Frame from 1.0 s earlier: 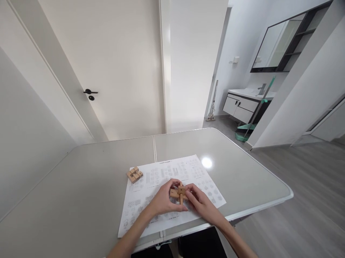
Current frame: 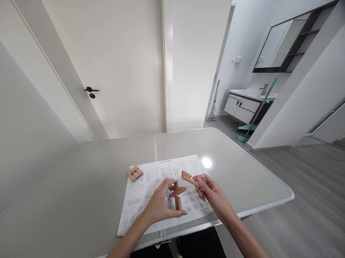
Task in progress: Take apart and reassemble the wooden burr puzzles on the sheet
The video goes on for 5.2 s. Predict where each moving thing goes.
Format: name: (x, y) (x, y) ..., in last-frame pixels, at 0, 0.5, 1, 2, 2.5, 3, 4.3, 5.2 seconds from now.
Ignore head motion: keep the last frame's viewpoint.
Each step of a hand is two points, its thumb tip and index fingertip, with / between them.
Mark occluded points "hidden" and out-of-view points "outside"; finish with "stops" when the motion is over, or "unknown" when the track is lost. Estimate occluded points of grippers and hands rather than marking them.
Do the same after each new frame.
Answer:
dark wooden cross burr puzzle: (178, 192) (181, 196) (185, 197) (191, 194) (191, 185) (193, 187) (162, 179) (147, 170)
left hand: (187, 216)/(180, 185) (190, 219)/(187, 182) (196, 222)/(192, 184) (183, 197)/(197, 181) (201, 204)/(205, 199) (196, 193)/(193, 195) (164, 180)/(156, 183) (147, 169)/(141, 167)
right hand: (198, 178)/(195, 182) (195, 187)/(194, 188) (194, 196)/(189, 195) (197, 182)/(194, 184) (203, 176)/(203, 178) (202, 181)/(199, 183) (203, 183)/(199, 181) (203, 185)/(199, 184)

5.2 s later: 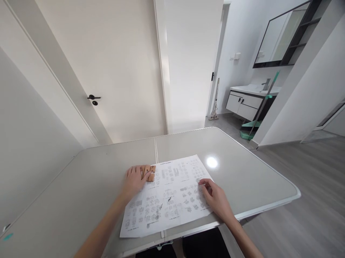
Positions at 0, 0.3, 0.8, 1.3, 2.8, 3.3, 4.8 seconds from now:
light wooden block burr puzzle: hidden hidden hidden hidden (134, 176) (133, 176) (189, 194)
left hand: (149, 172)/(143, 169) (146, 174)/(145, 166) (148, 173)/(146, 166) (146, 172)/(148, 166) (144, 181)/(139, 165) (138, 177)/(133, 165) (200, 202)/(189, 192)

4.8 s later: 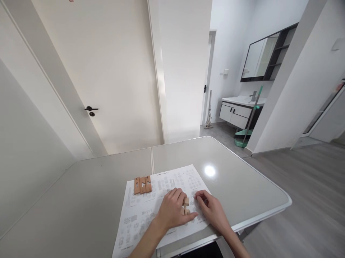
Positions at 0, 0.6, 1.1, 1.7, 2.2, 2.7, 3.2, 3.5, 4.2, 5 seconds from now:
light wooden block burr puzzle: (185, 206) (182, 206) (181, 209) (175, 214) (176, 215) (175, 219) (174, 219) (176, 218) (173, 213) (170, 211)
left hand: (198, 214)/(186, 204) (188, 222)/(183, 201) (182, 227)/(174, 200) (177, 226)/(172, 205) (178, 232)/(177, 209) (184, 239)/(179, 210) (183, 237)/(178, 209) (184, 238)/(178, 208) (179, 227)/(172, 203) (177, 221)/(168, 201)
right hand: (198, 197)/(196, 199) (189, 216)/(187, 196) (192, 214)/(190, 197) (170, 222)/(177, 209) (170, 220)/(176, 215) (179, 216)/(178, 218) (177, 211)/(181, 220) (177, 209)/(176, 218) (184, 205)/(182, 208) (190, 214)/(184, 207)

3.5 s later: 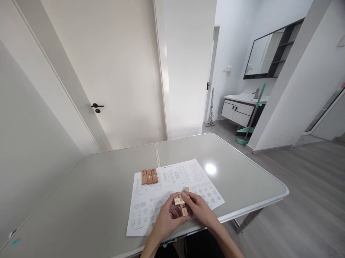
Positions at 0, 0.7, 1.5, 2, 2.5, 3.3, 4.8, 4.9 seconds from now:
light wooden block burr puzzle: (182, 202) (179, 198) (176, 197) (179, 201) (182, 206) (182, 207) (190, 180) (191, 174)
left hand: (189, 218)/(183, 194) (185, 209)/(178, 190) (183, 204)/(174, 189) (185, 211)/(179, 192) (188, 221)/(185, 198) (189, 220)/(186, 198) (185, 208)/(177, 191) (185, 208)/(178, 192)
right hand: (183, 194)/(182, 202) (188, 191)/(186, 194) (194, 200)/(188, 194) (193, 204)/(185, 201) (194, 207)/(184, 204) (192, 210)/(183, 205) (194, 178)/(194, 183) (195, 172)/(196, 176)

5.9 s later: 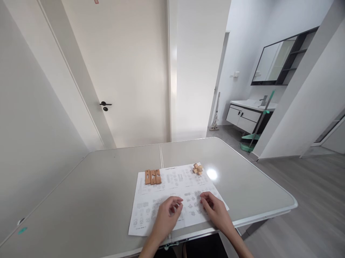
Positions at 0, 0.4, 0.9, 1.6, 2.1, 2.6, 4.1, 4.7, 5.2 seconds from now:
dark wooden cross burr puzzle: (153, 177) (154, 176) (155, 177) (181, 191) (190, 199) (191, 199) (188, 193) (187, 190) (184, 190)
left hand: (181, 203)/(183, 201) (159, 182)/(154, 174) (161, 184)/(159, 175) (183, 202)/(186, 190) (185, 200)/(185, 190) (185, 196)/(182, 199) (179, 188)/(181, 189) (178, 189)/(180, 189) (177, 191)/(178, 189)
right hand: (202, 198)/(201, 199) (201, 198)/(200, 199) (201, 198)/(200, 199) (202, 198)/(200, 199) (195, 205)/(198, 195) (195, 211)/(197, 194) (198, 200)/(201, 195) (201, 191)/(200, 198) (190, 195)/(189, 203)

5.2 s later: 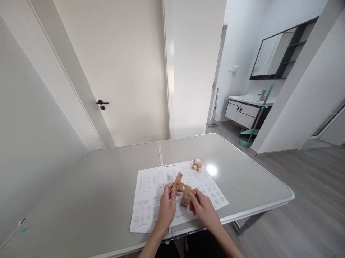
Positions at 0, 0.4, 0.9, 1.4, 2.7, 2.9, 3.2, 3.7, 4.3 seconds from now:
dark wooden cross burr puzzle: (182, 187) (184, 188) (184, 189) (184, 188) (182, 188) (182, 187) (176, 185) (176, 184) (183, 189)
left hand: (175, 189)/(176, 186) (177, 191)/(179, 186) (178, 191)/(180, 181) (178, 192)/(180, 182) (179, 195)/(183, 187) (180, 194)/(183, 186) (175, 190)/(176, 183) (175, 190)/(176, 183) (181, 197)/(187, 189)
right hand: (188, 192)/(187, 200) (188, 192)/(186, 198) (187, 192)/(186, 200) (183, 191)/(182, 198) (180, 193)/(181, 199) (181, 193)/(182, 200) (189, 196)/(189, 196) (186, 204)/(185, 188) (194, 185)/(195, 181)

